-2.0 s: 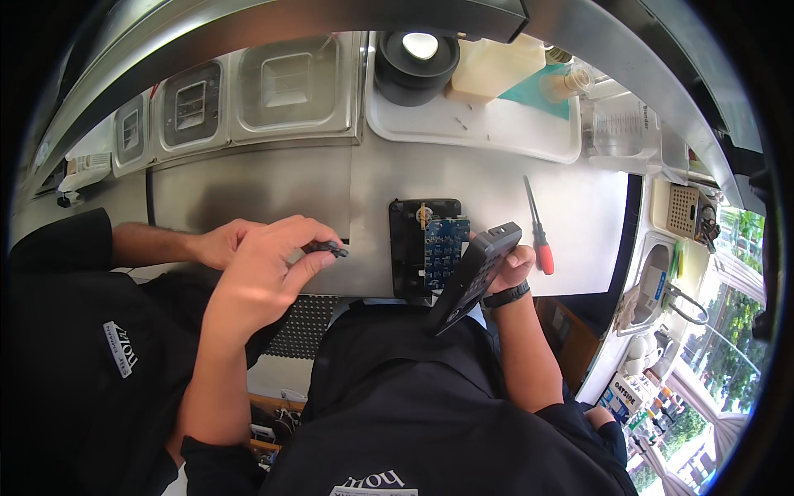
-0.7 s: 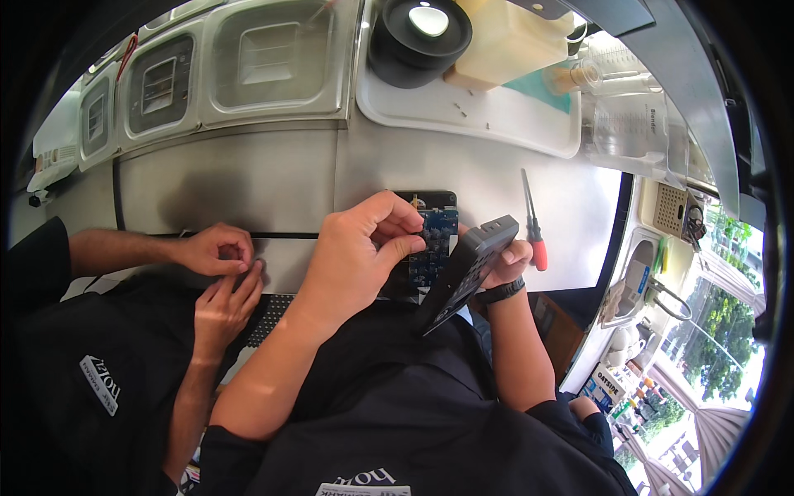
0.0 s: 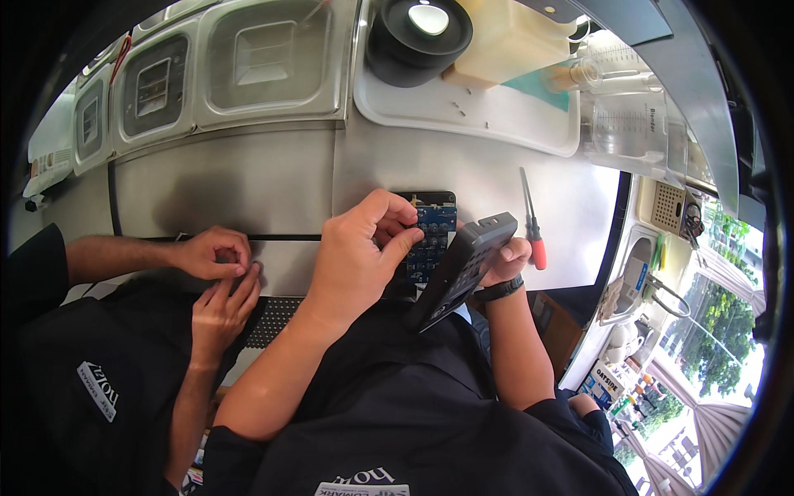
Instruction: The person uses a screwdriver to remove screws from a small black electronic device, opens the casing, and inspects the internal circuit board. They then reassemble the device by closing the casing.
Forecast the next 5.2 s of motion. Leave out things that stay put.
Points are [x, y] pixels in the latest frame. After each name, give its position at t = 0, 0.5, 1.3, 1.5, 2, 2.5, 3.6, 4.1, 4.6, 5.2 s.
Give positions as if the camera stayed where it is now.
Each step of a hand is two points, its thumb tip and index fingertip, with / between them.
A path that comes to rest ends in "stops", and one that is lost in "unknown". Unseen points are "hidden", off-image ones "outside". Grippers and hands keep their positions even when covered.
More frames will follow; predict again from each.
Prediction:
black front casing with keypad: [465, 270] [471, 273] [471, 274] [468, 275] [465, 274] [462, 273] [458, 270] [461, 268] [447, 258] [441, 261]
blue circuit board: [432, 242] [435, 242] [434, 247] [431, 247] [428, 246] [427, 245] [423, 241] [426, 238] [411, 215] [405, 216]
left hand: [420, 235]/[411, 215] [432, 251]/[413, 196] [433, 252]/[416, 208] [432, 244]/[417, 211] [428, 241]/[416, 210] [427, 241]/[416, 206] [413, 229]/[409, 213] [417, 234]/[412, 209] [428, 281]/[409, 241] [427, 279]/[420, 243]
right hand: [510, 258]/[479, 224] [518, 260]/[493, 232] [514, 258]/[493, 245] [516, 262]/[489, 238] [513, 263]/[480, 235] [508, 260]/[473, 226] [510, 256]/[470, 223] [512, 254]/[473, 222] [495, 247]/[455, 217] [484, 249]/[447, 216]

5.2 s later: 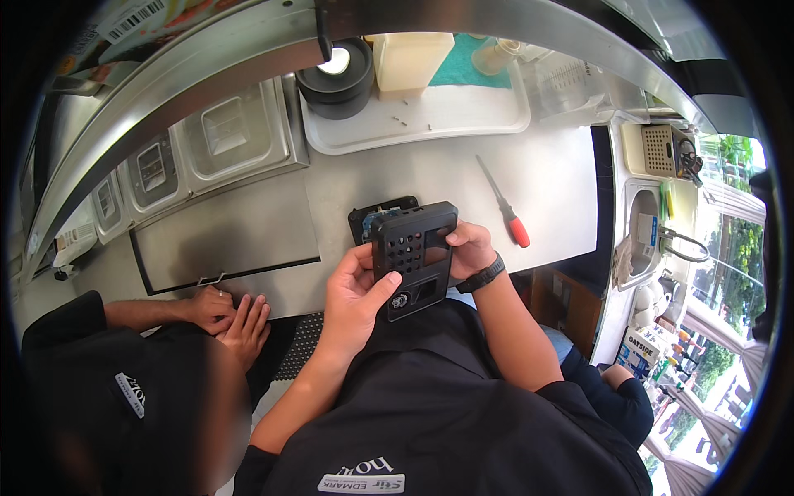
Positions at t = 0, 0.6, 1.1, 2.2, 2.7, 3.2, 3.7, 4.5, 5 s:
left hand: [398, 276]/[389, 247] [385, 269]/[380, 271] [372, 233]/[388, 222] [380, 231]/[375, 221] [364, 228]/[357, 220] [362, 226]/[358, 219] [364, 225]/[376, 226] [379, 239]/[386, 230] [371, 225]/[377, 231]

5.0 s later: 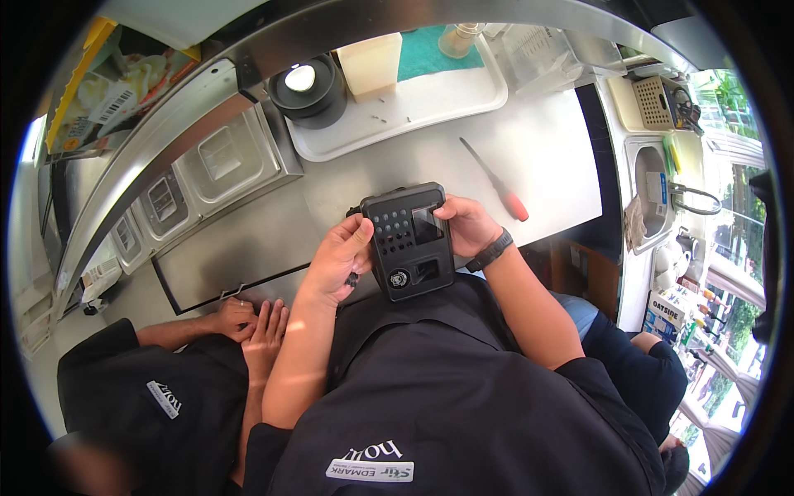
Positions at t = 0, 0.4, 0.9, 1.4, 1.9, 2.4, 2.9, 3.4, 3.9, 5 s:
black front casing with keypad: [409, 243] [411, 247] [401, 245] [380, 249] [361, 261] [366, 260] [398, 243] [400, 243] [400, 245] [385, 253]
small LCD screen: [426, 224] [427, 229] [415, 228] [416, 228] [413, 224] [413, 220] [409, 223] [415, 225] [414, 228] [398, 235]
small black rubber button strip: [352, 279] [353, 281] [348, 276] [331, 275] [322, 285] [325, 285] [349, 273] [351, 273] hidden [327, 278]
left hand: [366, 220]/[373, 225] [370, 222]/[376, 224] [370, 220]/[375, 221] [335, 227]/[346, 231] [311, 237]/[327, 250] [327, 237]/[338, 240] [368, 219]/[371, 221] [374, 219]/[376, 221] [374, 222]/[377, 222] [350, 230]/[356, 231]
right hand: [440, 211]/[403, 204] [435, 214]/[403, 205] [424, 206]/[395, 209] [423, 220]/[400, 206] [418, 218]/[405, 203] [418, 209]/[412, 197] [426, 205]/[413, 202] [415, 221]/[403, 206] [415, 229]/[401, 208] [413, 220]/[393, 216]

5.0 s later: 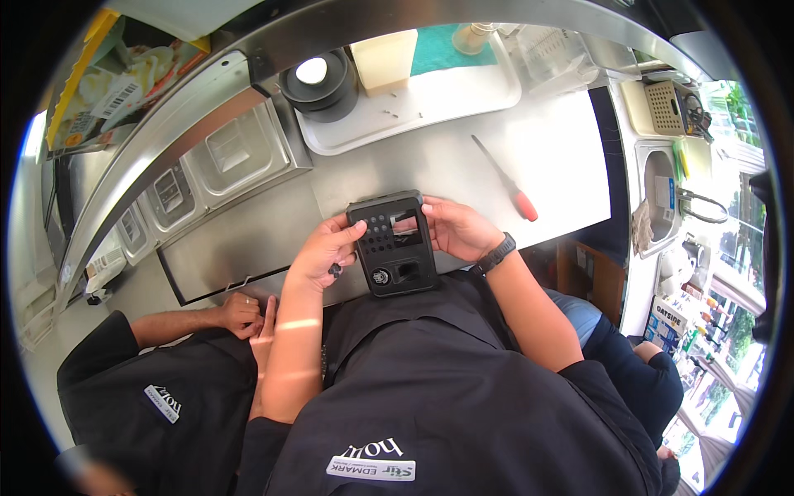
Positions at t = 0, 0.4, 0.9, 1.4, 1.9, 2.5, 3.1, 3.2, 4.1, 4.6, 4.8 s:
black front casing with keypad: [393, 244] [335, 259] [340, 264] [346, 260] [346, 264] [351, 261] [394, 244] [394, 244] [401, 235] stops
small LCD screen: [407, 227] [419, 225] [421, 208] [422, 208] [431, 226] [425, 216] [412, 227] [412, 226] [416, 218] stops
small black rubber button strip: [335, 269] [290, 288] [295, 293] [297, 289] [297, 293] [299, 290] [334, 263] [336, 263] [346, 260] stops
left hand: [359, 221]/[364, 222] [296, 245]/[302, 242] [301, 250]/[305, 249] [307, 245]/[311, 243] [307, 249]/[311, 251] [311, 247]/[316, 246] [365, 214]/[371, 218] [367, 213]/[373, 216] [376, 208]/[377, 214] stops
right hand: [423, 213]/[403, 208] [419, 230]/[410, 191] [423, 207]/[423, 190] [430, 199]/[419, 189] [440, 220]/[434, 224] [428, 218]/[425, 214] [426, 208]/[417, 208] [429, 207]/[416, 209] [424, 205]/[411, 201] [422, 218]/[411, 199] [420, 217]/[407, 199]

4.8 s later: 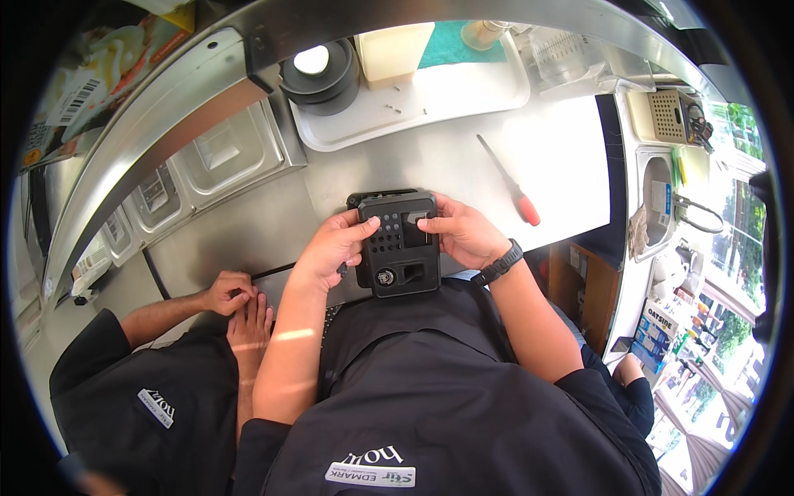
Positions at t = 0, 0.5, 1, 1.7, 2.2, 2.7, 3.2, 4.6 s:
left hand: [376, 216]/[379, 220] [376, 213]/[377, 218] [379, 209]/[378, 211] [364, 196]/[370, 216] [336, 262]/[339, 233] [346, 262]/[318, 240] [341, 259]/[323, 243] [371, 257]/[355, 233]
right hand: [420, 223]/[406, 203] [422, 214]/[426, 183] [428, 204]/[427, 181] [386, 216]/[369, 203] [386, 225]/[366, 221] [383, 223]/[352, 215] [384, 222]/[357, 214] [389, 226]/[341, 220]

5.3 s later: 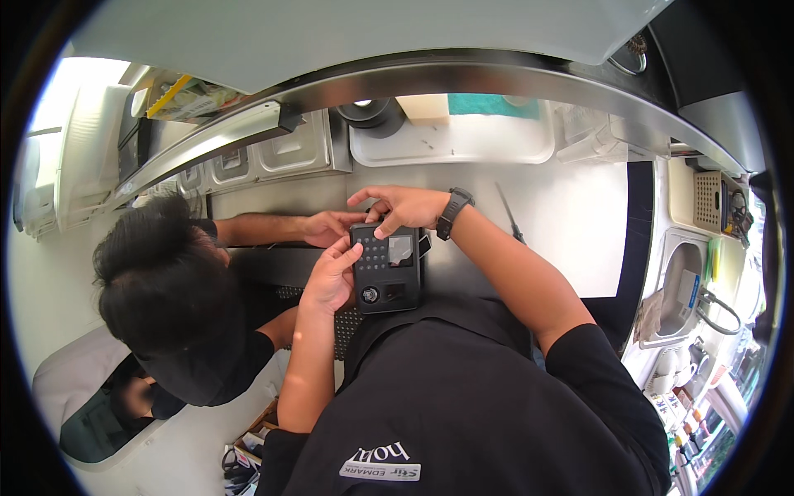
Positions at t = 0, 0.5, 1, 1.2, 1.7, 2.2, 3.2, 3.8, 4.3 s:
black front casing with keypad: [386, 268] [376, 269] [363, 277] [353, 282] [346, 286] [344, 278] [342, 277] [295, 327] [293, 331]
blue circuit board: hidden [382, 232] [382, 232] [382, 232] [382, 232] [382, 232] [365, 235] [376, 229] [370, 228]
small LCD screen: [423, 246] [423, 246] [408, 258] [407, 250] [414, 251] [403, 231] stops
left hand: [359, 242]/[368, 232] [343, 245]/[363, 231] [335, 255]/[362, 240] [315, 260]/[343, 244] [301, 266]/[331, 252] [296, 262]/[322, 253] [303, 265]/[330, 247] [292, 284]/[287, 293] [290, 285]/[282, 292]
right hand: [379, 237]/[352, 207] [379, 222]/[370, 190] [421, 277]/[411, 249] [417, 267]/[408, 249] [411, 257]/[412, 249] [402, 227]/[399, 221] stops

